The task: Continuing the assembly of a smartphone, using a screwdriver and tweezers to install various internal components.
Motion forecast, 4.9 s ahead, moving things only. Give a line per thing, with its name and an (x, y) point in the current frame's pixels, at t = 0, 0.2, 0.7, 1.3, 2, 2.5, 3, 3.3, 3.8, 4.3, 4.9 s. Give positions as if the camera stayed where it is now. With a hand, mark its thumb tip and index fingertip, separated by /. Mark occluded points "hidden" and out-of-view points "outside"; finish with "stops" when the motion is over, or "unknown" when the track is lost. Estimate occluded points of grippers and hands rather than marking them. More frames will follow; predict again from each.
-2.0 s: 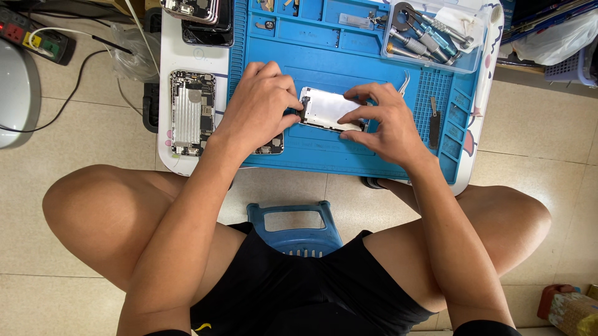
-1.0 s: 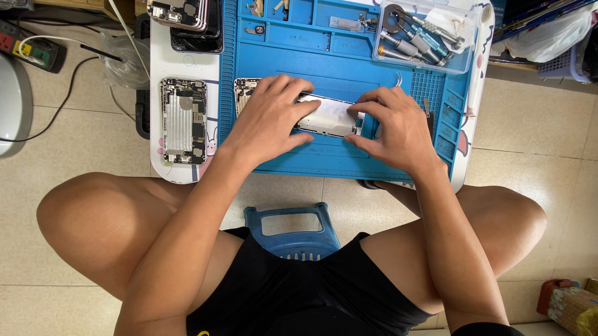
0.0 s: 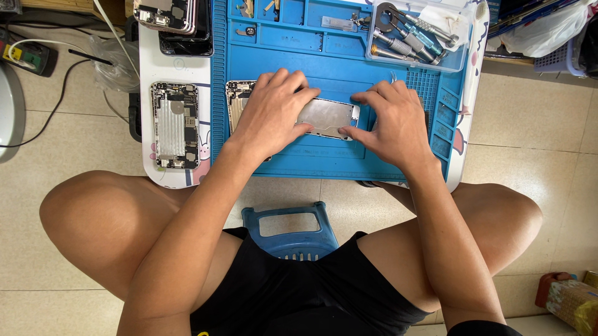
phone screen assembly with metal backplate: (325, 119) (325, 118) (333, 125) (337, 138) (340, 135) (341, 134) (340, 134) (342, 135) (336, 133) (337, 130) (338, 129)
blue precision screwdriver: (419, 36) (419, 36) (419, 36) (419, 36) (419, 36) (419, 36) (419, 36) (419, 36) (419, 36) (423, 38) (550, 92)
left hand: (308, 130)/(311, 103) (308, 129)/(310, 102) (310, 131)/(320, 108) (322, 135)/(324, 137) (332, 135)/(332, 129) (330, 133)/(330, 129) (331, 134)/(331, 128) (341, 137)/(339, 129) (352, 135)/(343, 134) (358, 136)/(340, 131) (362, 136)/(345, 129)
right hand: (342, 125)/(354, 100) (341, 125)/(355, 101) (351, 126)/(354, 121) (357, 140)/(356, 138) (359, 135)/(354, 133) (362, 135)/(355, 133) (358, 134)/(356, 135) (358, 135)/(357, 134) (410, 91)/(404, 86) (434, 45)/(436, 42) (593, 84)/(572, 82)

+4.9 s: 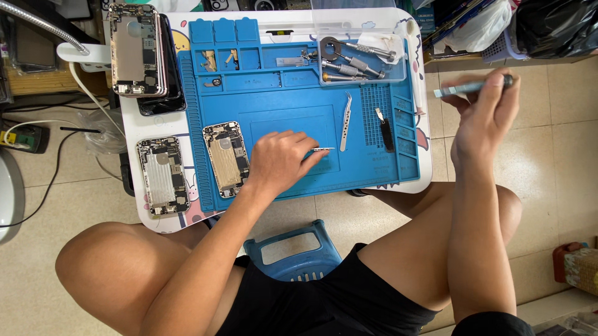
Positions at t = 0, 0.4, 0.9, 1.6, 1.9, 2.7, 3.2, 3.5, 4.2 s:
blue precision screwdriver: (467, 88) (425, 112) (415, 104) (406, 106) (389, 111) (322, 140) (328, 146) (329, 154) (355, 123)
left hand: (329, 153)/(314, 150) (325, 151)/(315, 149) (324, 150)/(314, 149) (326, 153)/(316, 144) (319, 137)/(320, 132) (308, 137)/(310, 140) (307, 133)/(311, 137) stops
right hand: (497, 75)/(483, 76) (416, 113)/(414, 109) (416, 109)/(411, 105) (412, 108)/(415, 104) (381, 119)/(377, 111) (315, 142)/(317, 137) (321, 143)/(314, 137) (324, 151)/(313, 135) (343, 124)/(326, 113)

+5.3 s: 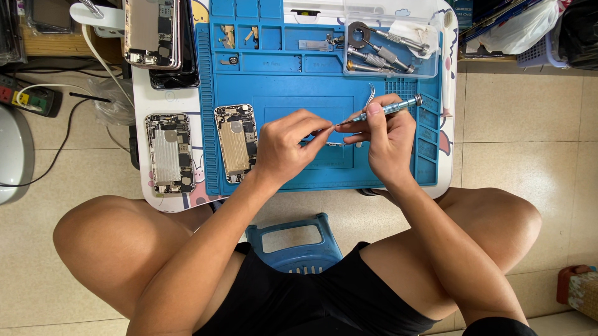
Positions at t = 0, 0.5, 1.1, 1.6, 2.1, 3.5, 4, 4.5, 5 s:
blue precision screwdriver: (383, 110) (375, 114) (376, 114) (375, 115) (388, 109) (366, 131) stops
left hand: (328, 124)/(332, 127) (330, 124)/(330, 128) (328, 125)/(331, 127) (329, 126)/(331, 129) (338, 134)/(332, 126) (328, 143)/(330, 140) (329, 143)/(329, 140) (335, 143)/(329, 140) (337, 143)/(330, 140)
right hand: (371, 105)/(363, 113) (360, 111)/(356, 117) (359, 111)/(356, 118) (360, 111)/(357, 117) (375, 105)/(369, 112) (346, 132)/(350, 132) (346, 133)/(349, 132) (341, 130)/(351, 105) (361, 124)/(357, 116)

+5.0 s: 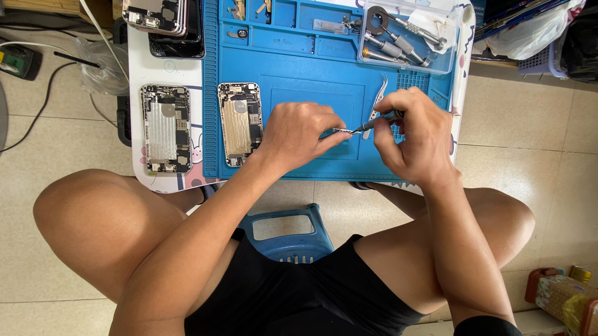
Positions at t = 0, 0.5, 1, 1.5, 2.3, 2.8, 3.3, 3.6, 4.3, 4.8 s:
blue precision screwdriver: (381, 119) (383, 126) (383, 127) (384, 124) (379, 120) (379, 117) (380, 113) (394, 117) (394, 118) (450, 108)
right hand: (378, 115)/(376, 107) (373, 115)/(372, 112) (370, 112)/(370, 111) (371, 113)/(370, 104) (366, 112)/(369, 109) (367, 110)/(369, 106) (366, 106)/(371, 101) (393, 100)/(397, 94) (372, 112)/(384, 104) (437, 91)/(426, 103)

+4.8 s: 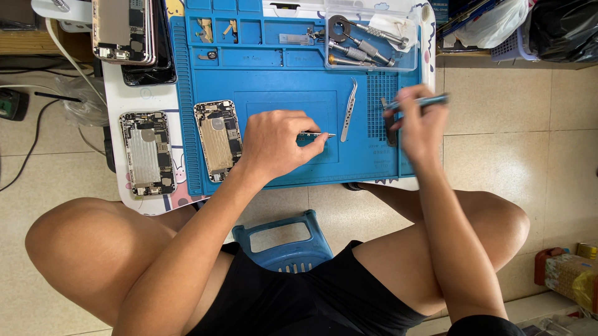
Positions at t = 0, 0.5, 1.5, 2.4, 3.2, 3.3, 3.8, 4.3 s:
phone screen assembly with metal backplate: (304, 134) (304, 132) (302, 134) (292, 128) stops
blue precision screwdriver: (417, 103) (449, 92) (394, 107) (351, 103) stops
left hand: (327, 135)/(317, 137) (330, 131)/(316, 136) (301, 142)/(312, 133) (305, 126)/(308, 115) (304, 119)/(309, 116) (305, 119)/(308, 117) (305, 119)/(308, 118) (309, 127)/(309, 116)
right hand: (403, 88)/(394, 100) (442, 80)/(438, 91) (376, 100)/(374, 103) (335, 98)/(332, 108) (331, 98)/(330, 108) (331, 99)/(330, 108) (329, 101)/(329, 109) (333, 98)/(332, 107)

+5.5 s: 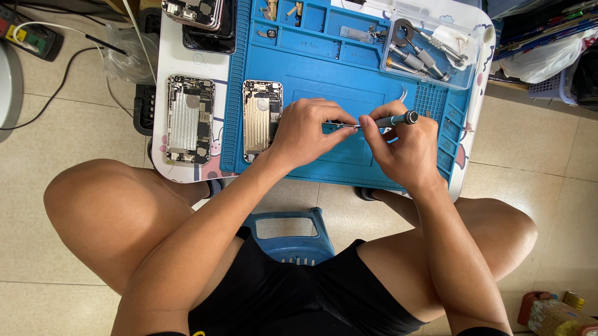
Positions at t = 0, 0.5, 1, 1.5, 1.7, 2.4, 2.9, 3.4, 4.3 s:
blue precision screwdriver: (388, 120) (385, 122) (388, 109) (393, 119) (391, 121) (392, 116) (390, 117) (386, 110) (387, 106)
right hand: (365, 116)/(371, 121) (362, 119)/(368, 121) (358, 114)/(398, 77) (393, 106)/(399, 101) (391, 105)/(391, 103) (379, 111)/(385, 105) (386, 113)/(383, 108) (368, 103)/(380, 100) (370, 91)/(374, 92)

